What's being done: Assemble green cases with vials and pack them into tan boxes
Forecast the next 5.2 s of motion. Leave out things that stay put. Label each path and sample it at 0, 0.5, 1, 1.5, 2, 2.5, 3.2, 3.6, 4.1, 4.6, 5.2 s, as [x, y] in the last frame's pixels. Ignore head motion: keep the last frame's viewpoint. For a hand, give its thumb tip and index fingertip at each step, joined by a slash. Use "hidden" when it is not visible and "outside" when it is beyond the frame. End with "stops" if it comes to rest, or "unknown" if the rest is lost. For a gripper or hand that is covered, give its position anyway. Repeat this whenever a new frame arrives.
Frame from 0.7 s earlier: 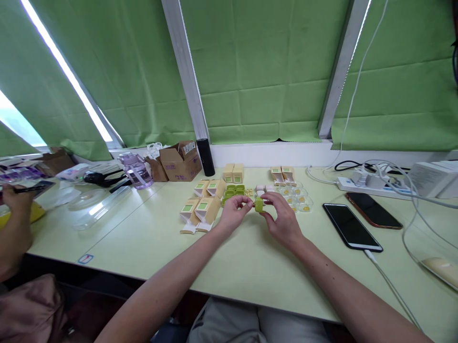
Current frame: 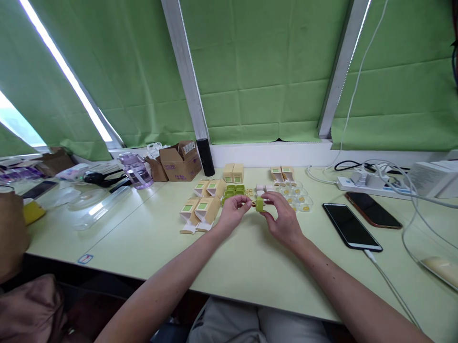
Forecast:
green case cap with gold ring: [259, 205] [260, 203] [260, 203] [258, 203] [258, 203] [258, 203] [262, 198] [261, 201] [259, 207] [246, 194] [245, 196]
left hand: [256, 203]/[251, 204] [254, 200]/[250, 202] [256, 211]/[255, 193] [257, 209]/[256, 196] [256, 209]/[256, 195] [257, 209]/[256, 195] [248, 205]/[252, 193] [253, 209]/[258, 195] [256, 211]/[261, 198] [251, 202]/[245, 188] [251, 206]/[242, 190]
right hand: [264, 209]/[261, 198] [265, 209]/[261, 196] [265, 210]/[260, 196] [264, 210]/[255, 203] [264, 210]/[255, 203] [264, 210]/[255, 205] [266, 202]/[265, 196] [269, 197]/[266, 205] [267, 197]/[263, 208] [271, 208]/[267, 201] [265, 201]/[261, 199]

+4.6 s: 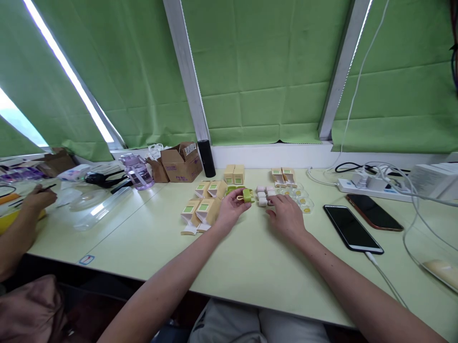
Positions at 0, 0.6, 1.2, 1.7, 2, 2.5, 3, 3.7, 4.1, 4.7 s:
green case cap with gold ring: [248, 195] [247, 198] [248, 197] [248, 198] [249, 198] [249, 199] [252, 202] [255, 204] [255, 202] [253, 199]
left hand: [252, 204]/[246, 190] [252, 207]/[243, 192] [253, 206]/[245, 191] [253, 208]/[246, 192] [253, 208]/[247, 192] [253, 208]/[248, 192] [254, 212]/[255, 195] [257, 213]/[255, 197] [260, 212]/[258, 193] [256, 205]/[256, 192]
right hand: [272, 209]/[268, 202] [266, 202]/[262, 201] [270, 196]/[267, 200] [269, 201]/[269, 196] [265, 203]/[269, 196] [264, 201]/[266, 193] [260, 203]/[260, 199] [259, 202]/[259, 201] [259, 201]/[264, 202] [255, 210]/[260, 195]

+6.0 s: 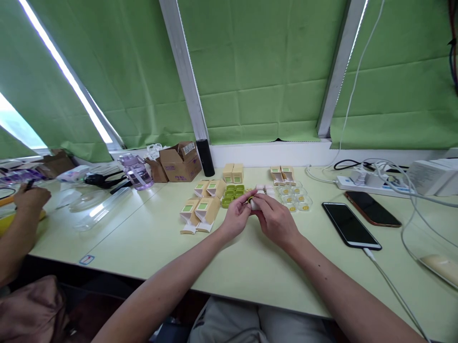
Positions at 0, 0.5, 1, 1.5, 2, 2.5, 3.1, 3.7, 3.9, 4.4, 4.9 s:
green case cap with gold ring: [250, 202] [251, 202] [250, 202] [252, 201] [257, 196] [258, 202] [253, 196] [245, 192] stops
small white vial: [254, 204] [255, 204] [254, 204] [256, 202] [263, 194] hidden hidden hidden hidden [249, 193] [248, 192]
clear case body with yellow sticker: hidden hidden hidden hidden hidden hidden hidden [267, 211] [260, 213] [257, 211] [271, 200]
left hand: [255, 203]/[257, 190] [260, 207]/[259, 190] [259, 207]/[258, 190] [259, 212]/[257, 190] [249, 206]/[250, 191] [254, 209]/[258, 195] [255, 203]/[251, 194] [250, 196]/[246, 192] [248, 195]/[245, 191] [245, 193]/[243, 191] [243, 192]/[242, 192]
right hand: [258, 208]/[250, 199] [260, 207]/[252, 199] [259, 208]/[250, 197] [260, 208]/[256, 196] [260, 197]/[266, 194] [264, 193]/[262, 202] [277, 199]/[277, 199] [275, 210]/[271, 214] [266, 217]/[259, 211] [257, 214]/[259, 203] [275, 192]/[268, 195]

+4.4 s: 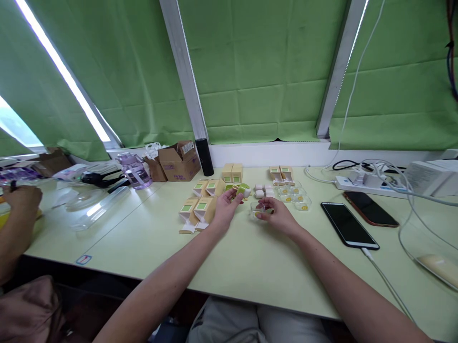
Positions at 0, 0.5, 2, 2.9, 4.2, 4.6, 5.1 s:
green case cap with gold ring: [242, 191] [241, 190] [251, 196] [252, 199] [255, 200] [256, 199] [261, 196]
small white vial: [248, 192] [247, 191] [255, 202] hidden hidden hidden hidden
clear case body with yellow sticker: [256, 211] [270, 200] [259, 206] [258, 207] [255, 207] [256, 207] [264, 199]
left hand: [244, 193]/[242, 190] [242, 191]/[241, 192] [253, 201]/[250, 195] [255, 205]/[252, 198] [256, 207]/[251, 195] [257, 208]/[251, 196] [250, 201]/[247, 192]
right hand: [256, 214]/[258, 203] [274, 192]/[267, 195] [262, 197]/[265, 201] [262, 198]/[264, 202] [256, 205]/[259, 196] [256, 204]/[259, 197] [269, 197]/[266, 190]

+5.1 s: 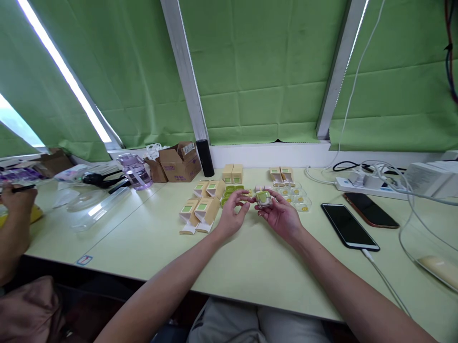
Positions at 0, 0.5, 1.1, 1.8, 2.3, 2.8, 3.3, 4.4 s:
green case cap with gold ring: [261, 197] [259, 200] [251, 200] [260, 215] stops
clear case body with yellow sticker: [265, 200] [261, 204] [252, 207] [260, 224] stops
tan box with green label: [276, 175] [276, 175] [276, 175] [273, 172] [267, 172] [248, 176] [248, 175] [260, 203]
left hand: [250, 202]/[248, 193] [256, 205]/[249, 193] [253, 208]/[251, 195] [262, 224]/[262, 210] [246, 200]/[248, 197] unknown
right hand: [269, 198]/[266, 190] [263, 203]/[268, 191] [267, 198]/[267, 190] [270, 180]/[270, 182] [268, 177]/[264, 176] [255, 203]/[244, 190] [277, 201]/[276, 189] [284, 199]/[281, 187]

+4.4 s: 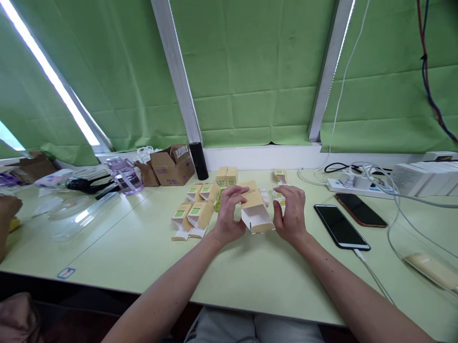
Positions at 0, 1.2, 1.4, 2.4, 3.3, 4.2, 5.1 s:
tan box with green label: [254, 207] [253, 196] [256, 195] [255, 197] [255, 195] stops
left hand: [254, 213]/[247, 203] [244, 198]/[240, 188] [251, 207]/[247, 192] [252, 204]/[250, 194] [255, 210]/[249, 189] [251, 206]/[244, 192] [253, 206]/[245, 194]
right hand: [278, 203]/[274, 190] [268, 203]/[260, 194] [267, 203]/[262, 191] [262, 206]/[262, 193] [265, 202]/[262, 191] [260, 207]/[259, 193] [258, 209]/[259, 194]

